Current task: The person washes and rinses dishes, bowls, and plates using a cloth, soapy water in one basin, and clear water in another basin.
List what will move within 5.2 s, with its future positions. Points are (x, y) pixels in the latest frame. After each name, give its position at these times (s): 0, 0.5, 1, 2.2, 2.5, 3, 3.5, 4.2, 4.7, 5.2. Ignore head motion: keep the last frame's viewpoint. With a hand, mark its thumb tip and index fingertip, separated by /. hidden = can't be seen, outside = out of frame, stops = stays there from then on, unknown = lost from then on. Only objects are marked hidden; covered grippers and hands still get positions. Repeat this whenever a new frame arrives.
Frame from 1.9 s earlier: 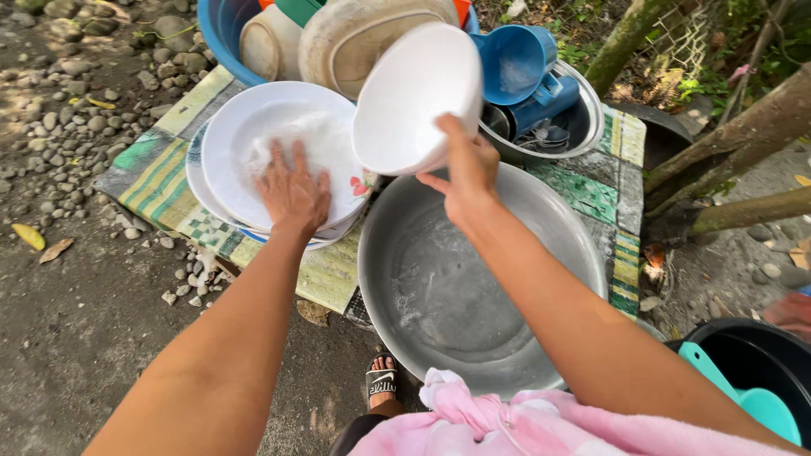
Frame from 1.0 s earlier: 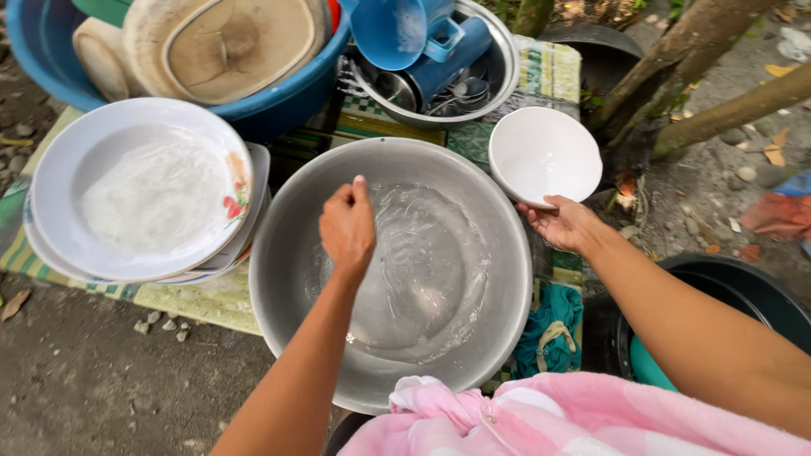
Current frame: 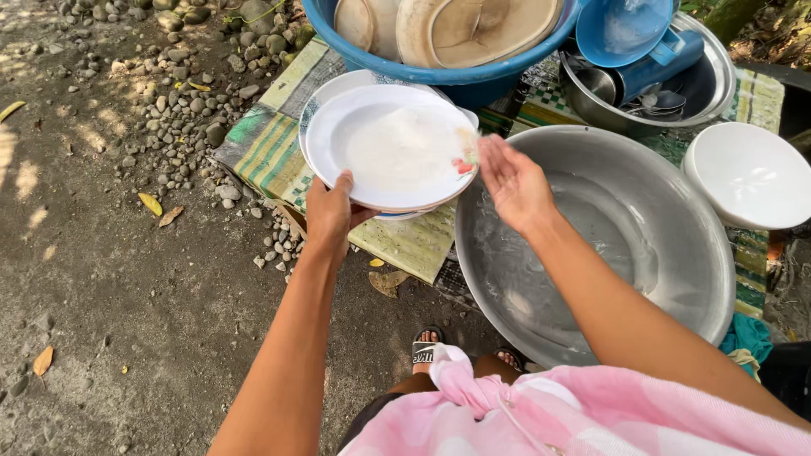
white plate with red flowers: (393, 146) (534, 197) (588, 272) (637, 254) (637, 254) (637, 254) (637, 254) (562, 258) (534, 251) (754, 211)
left hand: (346, 174)/(347, 174) (470, 206)/(466, 209) (513, 262)/(488, 236) outside/(795, 343) (779, 292)/(755, 302) (647, 254)/(618, 220) (653, 294)/(626, 242) (505, 258)/(483, 215) (467, 230)/(465, 236) (491, 215)/(478, 210)
right hand: (511, 154)/(499, 141) (593, 223)/(625, 192) (638, 311)/(693, 292) outside outside outside outside (604, 277)/(643, 269) (582, 271)/(618, 271) (774, 216)/outside

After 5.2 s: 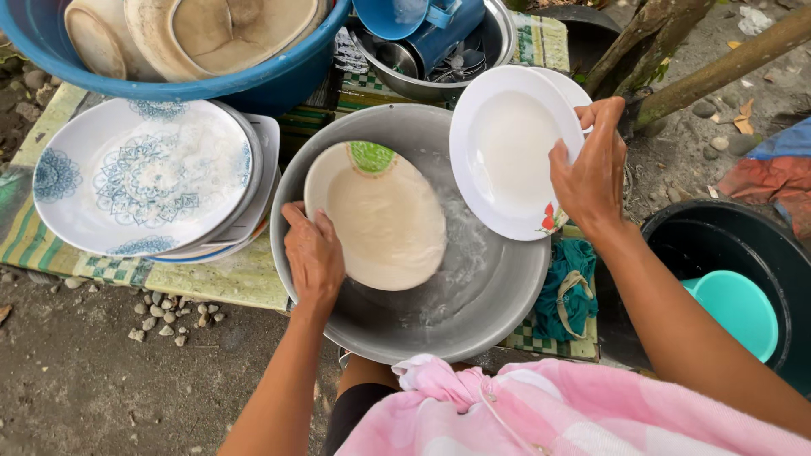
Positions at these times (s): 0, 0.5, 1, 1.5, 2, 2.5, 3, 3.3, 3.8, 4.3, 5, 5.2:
white plate with red flowers: (517, 152) (458, 193) hidden hidden hidden hidden (432, 203) (384, 207) (328, 189) (347, 174) (524, 149) (567, 123)
cream plate with green patch: (376, 215) (395, 230) (407, 216) (486, 149) (464, 201) (344, 221) (355, 218) (318, 150) (223, 157) (225, 158) hidden hidden
cream plate with green patch: hidden hidden hidden (391, 219) (364, 213) (421, 214) (524, 118) (515, 151) (413, 224) (481, 96) (592, 102) hidden
left hand: (321, 214)/(309, 212) (325, 223)/(316, 225) (358, 238)/(322, 220) (350, 226)/(321, 225) (311, 215)/(285, 193) (370, 229)/(330, 227) (376, 227)/(342, 225) (321, 200)/(296, 190) (252, 206)/(208, 204) (263, 206)/(221, 212) (459, 153)/(449, 140) (453, 133)/(451, 127)
right hand: (554, 148)/(579, 125) (467, 210)/(492, 182) (453, 206)/(483, 182) (528, 146)/(544, 120) (487, 193)/(503, 155) (462, 205)/(489, 172) (569, 132)/(583, 125) (560, 160)/(591, 112) (441, 211)/(458, 186) (541, 115)/(561, 96) (585, 160)/(578, 161) (602, 161)/(604, 158)

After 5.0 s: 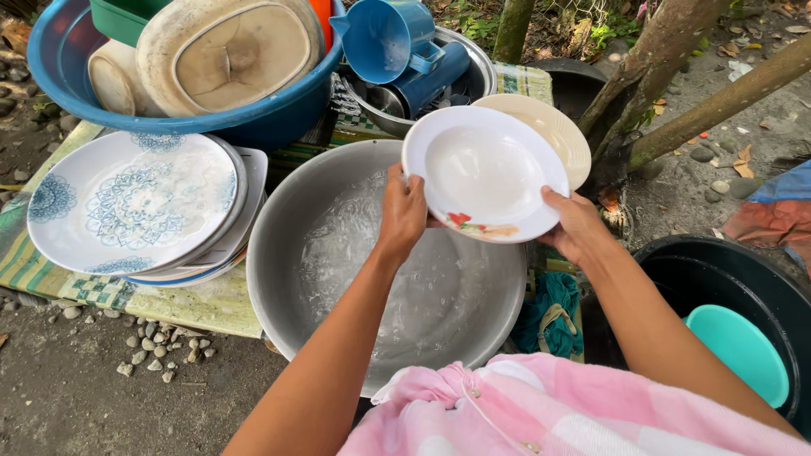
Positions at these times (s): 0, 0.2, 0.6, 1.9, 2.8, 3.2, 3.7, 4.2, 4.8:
white plate with red flowers: (485, 174) (534, 153) (524, 137) (524, 137) (524, 137) (524, 137) (524, 137) hidden hidden
white plate with blue mandala pattern: (132, 201) (132, 201) (132, 201) (358, 224) (375, 229) (377, 224) (385, 149) (531, 133) (524, 132)
gray deep plate: hidden hidden hidden (160, 188) (160, 188) (160, 188) (160, 188) (160, 188) (167, 207)
left hand: (418, 174)/(413, 163) (414, 156)/(416, 152) (223, 220)/(203, 219) (322, 253)/(313, 232) (346, 257)/(330, 246) (326, 238)/(327, 248) (316, 169)/(325, 175) (188, 233)/(122, 260) (160, 250)/(144, 256)
right hand: (546, 186)/(544, 188) (567, 188)/(572, 186) (521, 188)/(513, 201) (433, 225)/(447, 187) (363, 255)/(354, 223) (386, 237)/(378, 204) (441, 203)/(442, 194) (518, 172)/(510, 172) (433, 221)/(426, 222)

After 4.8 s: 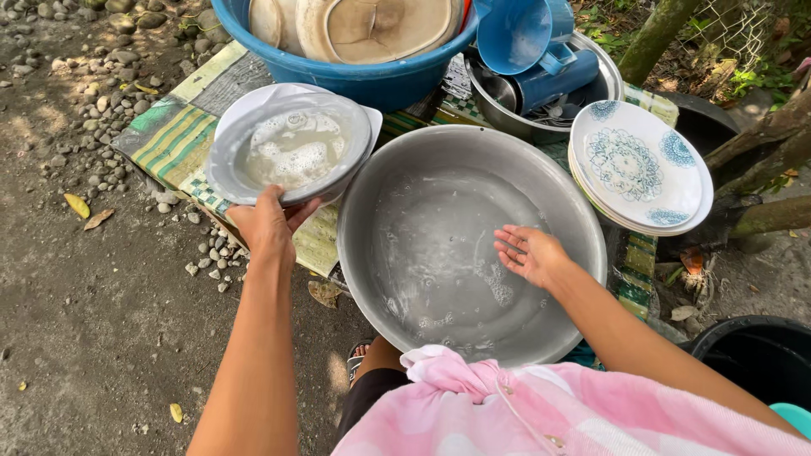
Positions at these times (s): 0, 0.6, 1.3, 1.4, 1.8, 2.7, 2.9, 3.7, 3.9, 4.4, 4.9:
gray deep plate: (289, 149) (443, 202) (467, 222) (468, 221) (463, 219) (497, 225) (551, 224) (476, 236) (491, 237) (469, 229) (538, 199)
gray deep plate: hidden hidden hidden hidden hidden (407, 222) (430, 205) (377, 173) (363, 176) (371, 179) (407, 194)
left hand: (278, 186)/(260, 187) (383, 212)/(392, 227) (428, 221)/(399, 209) (434, 222)/(404, 200) (401, 206)/(400, 201) (416, 202)/(397, 200) (408, 192)/(396, 167) (338, 183)/(324, 164) (320, 189)/(310, 173) (339, 184)/(324, 164) (370, 184)/(366, 172)
right hand: (515, 231)/(507, 230) (541, 188)/(521, 193) (519, 248)/(543, 218) (501, 236)/(526, 201) (435, 222)/(441, 183) (541, 238)/(566, 230) (594, 237)/(619, 215) (500, 235)/(508, 199) (455, 256)/(449, 222) (494, 234)/(514, 196) (583, 185)/(597, 169)

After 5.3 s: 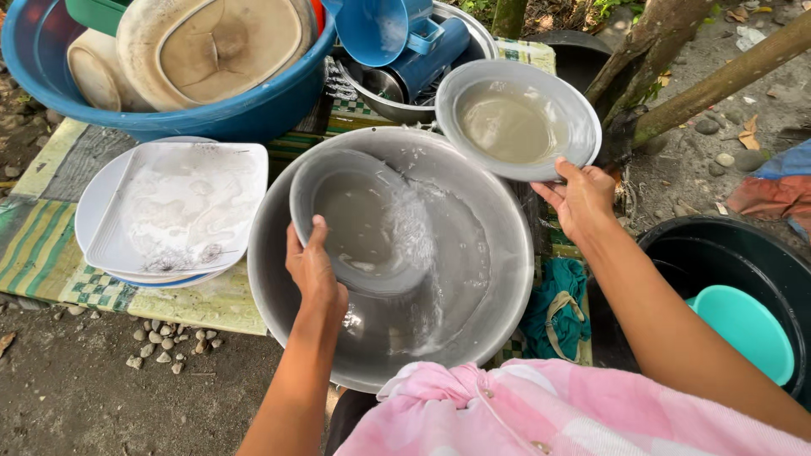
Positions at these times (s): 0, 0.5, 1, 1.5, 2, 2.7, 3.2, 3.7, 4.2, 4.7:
gray deep plate: (361, 222) (392, 234) (443, 181) (506, 197) (473, 235) (384, 211) (488, 95) (536, 108) stops
pale pinkish deep plate: hidden hidden (364, 230) (402, 240) (310, 200) (242, 179) (396, 222) (404, 226) (322, 201) (479, 98)
left hand: (315, 217)/(313, 210) (312, 235)/(336, 228) (341, 240)/(315, 243) (352, 222)/(352, 228) (272, 219)/(253, 227) (231, 235)/(212, 245) (349, 243)/(327, 239) (343, 227)/(342, 234) (292, 230)/(279, 227) (222, 235)/(191, 247)
right hand: (560, 155)/(559, 160) (462, 226)/(474, 208) (487, 169)/(506, 142) (563, 181)/(585, 140) (516, 195)/(517, 157) (433, 189)/(448, 171) (536, 138)/(555, 142) (508, 176)/(503, 178) (393, 239)/(409, 221) (495, 172)/(504, 165)

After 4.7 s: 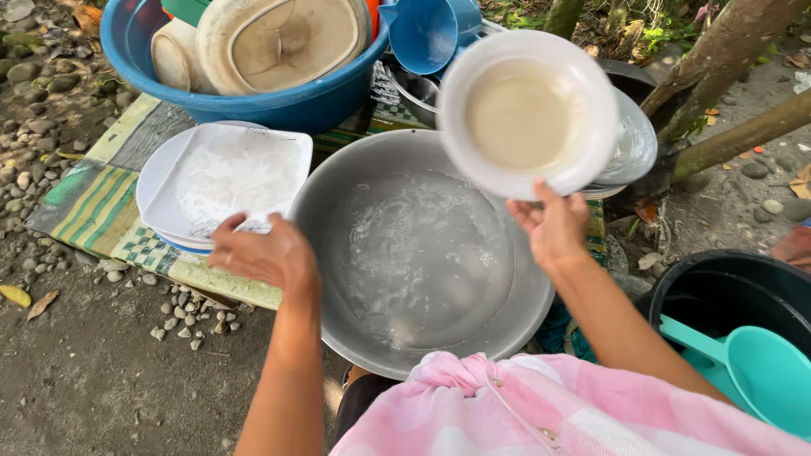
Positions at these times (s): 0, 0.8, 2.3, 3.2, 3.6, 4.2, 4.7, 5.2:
pale pinkish deep plate: (527, 114) (593, 128) (593, 128) (593, 128) (593, 128) (593, 128) (593, 128) hidden
white square plate: (229, 182) (243, 187) (419, 237) (399, 249) (421, 247) (435, 239) (530, 154) (568, 128)
left hand: (278, 219)/(249, 226) (231, 247)/(252, 249) (427, 280)/(418, 238) (435, 254)/(428, 226) (397, 242)/(388, 212) (408, 262)/(384, 224) (386, 231)/(389, 216) (263, 235)/(234, 223)
right hand: (534, 186)/(543, 181) (468, 190)/(454, 202) (473, 266)/(472, 237) (470, 264)/(480, 241) (471, 251)/(485, 240) (488, 204)/(493, 198) (603, 182)/(605, 184) (573, 189)/(569, 193)

